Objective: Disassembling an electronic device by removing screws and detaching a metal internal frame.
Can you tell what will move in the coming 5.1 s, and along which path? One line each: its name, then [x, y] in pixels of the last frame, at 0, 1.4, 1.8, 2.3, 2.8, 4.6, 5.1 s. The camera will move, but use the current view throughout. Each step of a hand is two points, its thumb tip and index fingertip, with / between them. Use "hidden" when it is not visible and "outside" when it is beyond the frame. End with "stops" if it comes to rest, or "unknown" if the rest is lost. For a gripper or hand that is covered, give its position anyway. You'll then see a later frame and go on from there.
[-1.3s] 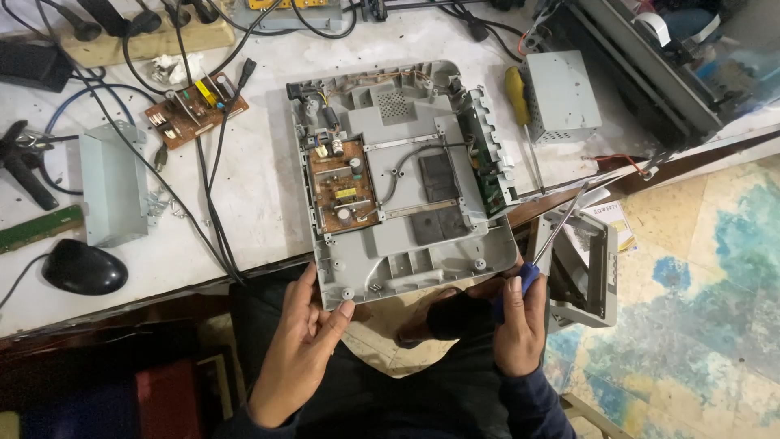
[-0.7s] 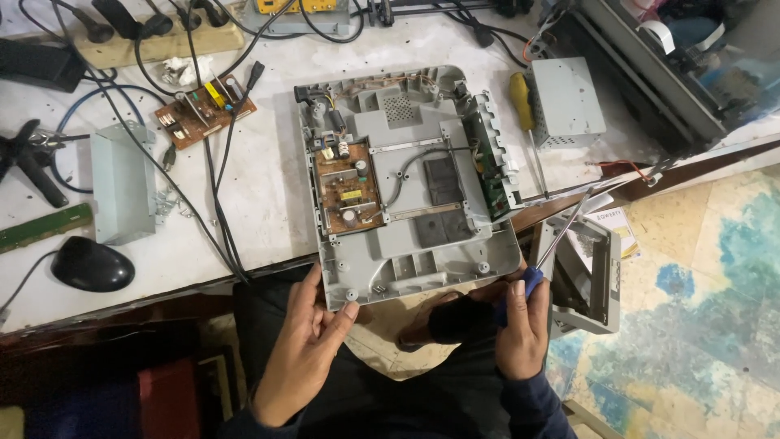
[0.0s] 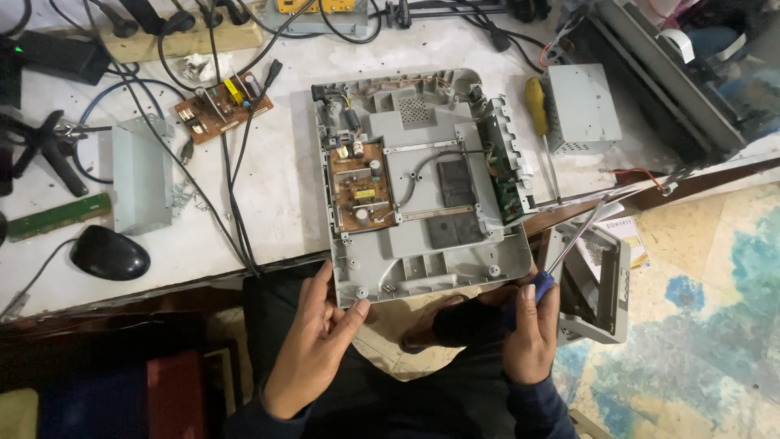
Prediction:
gray plastic device chassis with circuit boards: [420, 185] [420, 186] [420, 185] [419, 188] [421, 187] [446, 224] [450, 225]
blue-handled screwdriver: [547, 273] [547, 273] [547, 273] [553, 271] [559, 267] [612, 227] [612, 197]
left hand: [363, 309]/[329, 259] [363, 311]/[328, 259] [364, 311]/[328, 259] [361, 310]/[329, 260] [362, 309]/[328, 258] [435, 377]/[407, 323] unknown
right hand: [529, 287]/[521, 262] [529, 288]/[522, 263] [528, 287]/[523, 261] [536, 284]/[526, 261] [539, 277]/[528, 266] [592, 238]/[581, 241] [598, 206]/[585, 222]

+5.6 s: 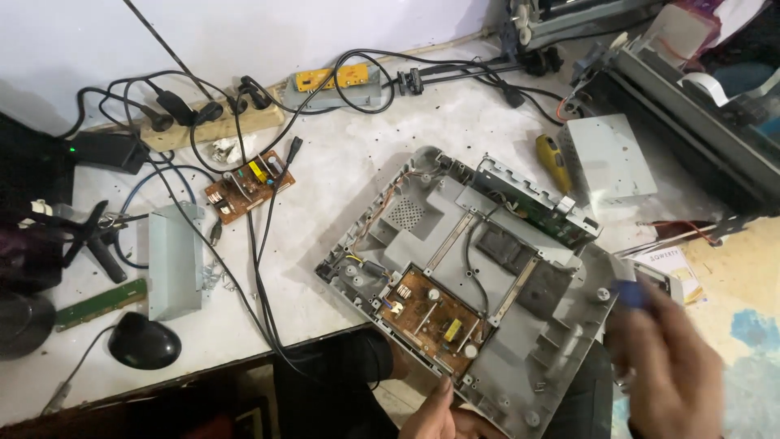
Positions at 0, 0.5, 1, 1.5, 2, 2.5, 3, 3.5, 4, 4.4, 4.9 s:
gray plastic device chassis with circuit boards: [472, 290] [470, 290] [487, 297] [480, 287] [476, 286] stops
blue-handled screwdriver: [626, 285] [501, 212] [501, 208] [505, 208] [505, 210] [505, 208] [506, 212] [504, 213] [506, 215] stops
left hand: [445, 374]/[503, 426] [446, 375]/[459, 414] [421, 233]/[421, 235] [434, 147]/[435, 139] [437, 151]/[435, 139] [435, 150]/[437, 139] [435, 151]/[437, 140] [434, 153]/[436, 141] [436, 163]/[428, 165] [430, 178]/[427, 181] [437, 171]/[431, 171]
right hand: [627, 311]/[623, 265] [513, 222]/[509, 207] [514, 217]/[507, 207] [517, 218]/[512, 203] [517, 217]/[512, 202] [520, 216]/[513, 204] [516, 220]/[513, 204] [513, 236]/[514, 211] [509, 230]/[511, 212] [514, 227]/[516, 208] [516, 226]/[516, 210]

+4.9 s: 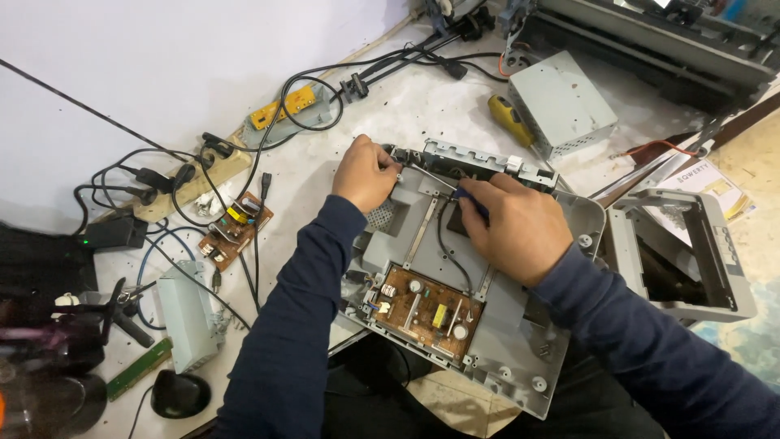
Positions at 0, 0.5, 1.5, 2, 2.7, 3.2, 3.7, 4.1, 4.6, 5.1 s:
blue-handled screwdriver: [457, 190] [455, 189] [457, 186] [457, 184] [456, 185] [457, 192] [468, 207] [440, 225] [407, 221] [407, 217]
left hand: [393, 167]/[388, 169] [393, 164]/[387, 171] [394, 165]/[388, 169] [395, 163]/[388, 166] [395, 162]/[387, 166] [400, 166]/[393, 164] [402, 167]/[395, 167] [403, 165]/[404, 144] [397, 164]/[409, 147] [396, 162]/[410, 146]
right hand: [464, 200]/[463, 184] [462, 196]/[462, 183] [465, 199]/[466, 182] [461, 194]/[460, 182] [465, 197]/[464, 180] [460, 207]/[464, 188] [471, 239]/[483, 206] [434, 249]/[440, 223] [404, 236]/[413, 209] [402, 228]/[413, 204]

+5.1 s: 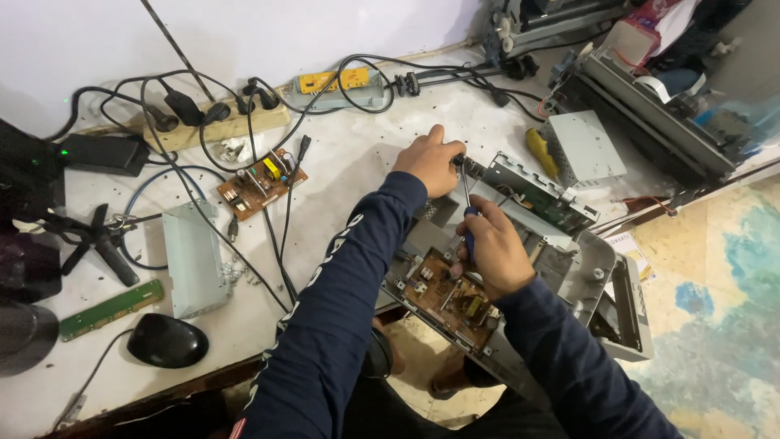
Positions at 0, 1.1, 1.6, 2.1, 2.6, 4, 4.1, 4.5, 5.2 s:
gray plastic device chassis with circuit boards: [492, 266] [485, 268] [484, 265] [479, 262] [483, 264] [424, 220] [424, 216] [389, 210] [462, 217]
blue-handled screwdriver: [469, 210] [468, 202] [479, 207] [627, 267] [638, 283] [518, 331] [516, 329] [535, 320] [574, 292]
left hand: [449, 162]/[462, 152] [451, 163]/[463, 154] [451, 164]/[462, 156] [448, 168]/[463, 157] [446, 153]/[436, 122] [380, 165]/[353, 161] [381, 161]/[354, 156] [367, 155]/[340, 155] [550, 272]/[556, 234]
right hand: [470, 218]/[471, 201] [468, 214]/[470, 196] [480, 216]/[477, 195] [612, 287]/[607, 258] [618, 274]/[626, 273] [509, 328]/[508, 287] [507, 328]/[506, 287] [543, 323]/[523, 288] [578, 299]/[563, 279]

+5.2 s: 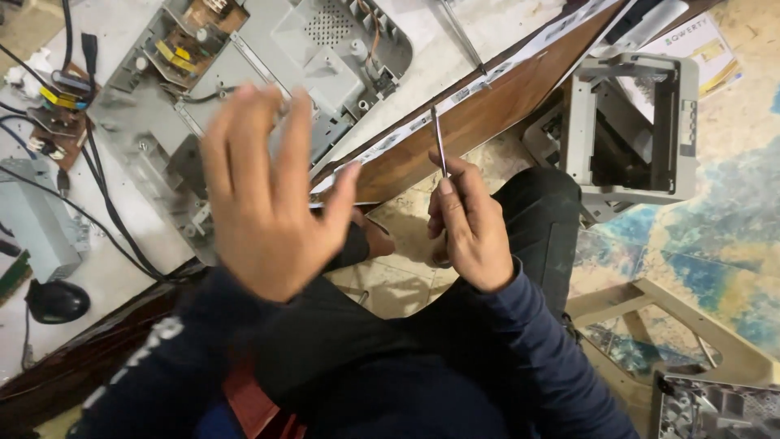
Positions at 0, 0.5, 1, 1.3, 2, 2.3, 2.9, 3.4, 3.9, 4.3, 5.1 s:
gray plastic device chassis with circuit boards: [250, 104] [250, 104] [267, 84] [275, 68] [288, 40] [282, 36] [273, 53] [229, 77] [210, 88] [227, 85] [223, 83]
blue-handled screwdriver: [445, 174] [437, 165] [437, 164] [437, 157] [430, 147] [428, 149] [447, 143] [460, 59] [403, 61] [382, 51] hidden
left hand: [363, 165]/[312, 111] [396, 130]/[377, 105] [386, 128]/[352, 93] [396, 114]/[366, 94] [397, 104]/[377, 95] [392, 119]/[368, 88] [402, 126]/[377, 93] [361, 118]/[337, 94] [357, 93]/[354, 110] [366, 116]/[373, 104] [355, 86]/[365, 100]
right hand: [445, 185]/[435, 156] [440, 175]/[427, 142] [444, 171]/[426, 157] [446, 164]/[423, 152] [440, 154]/[416, 147] [436, 157]/[411, 149] [452, 150]/[429, 147] [510, 51]/[463, 53] [454, 37]/[442, 52] [426, 26]/[429, 30] outside/[413, 11]

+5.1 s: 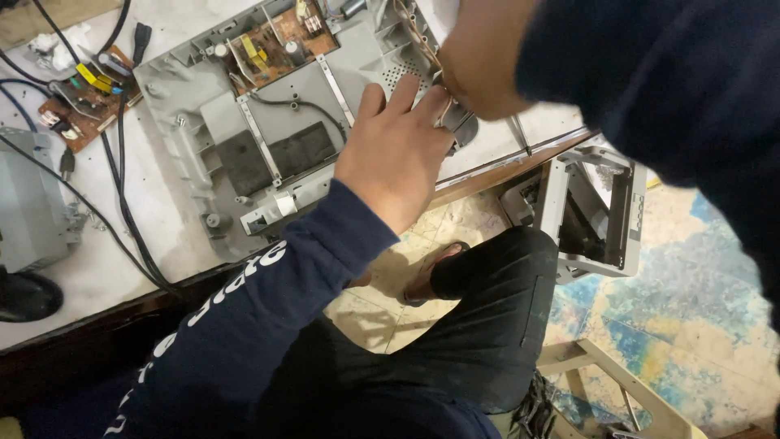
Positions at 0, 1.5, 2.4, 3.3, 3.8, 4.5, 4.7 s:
gray plastic device chassis with circuit boards: [305, 116] [336, 125] [341, 127] [341, 127] [345, 125] [341, 128] [340, 128]
blue-handled screwdriver: hidden [468, 211] [471, 211] [469, 208] [468, 207] [517, 196] [517, 137]
left hand: [425, 145]/[429, 157] [438, 162]/[428, 147] [430, 174]/[420, 157] [432, 169]/[419, 158] [434, 168]/[425, 155] [456, 163]/[452, 122] [451, 163]/[456, 141]
right hand: [494, 75]/[510, 105] [476, 217]/[454, 217] [477, 217]/[460, 214] [473, 216]/[456, 213] [474, 215]/[450, 215] [506, 204]/[499, 200] [493, 135]/[496, 124]

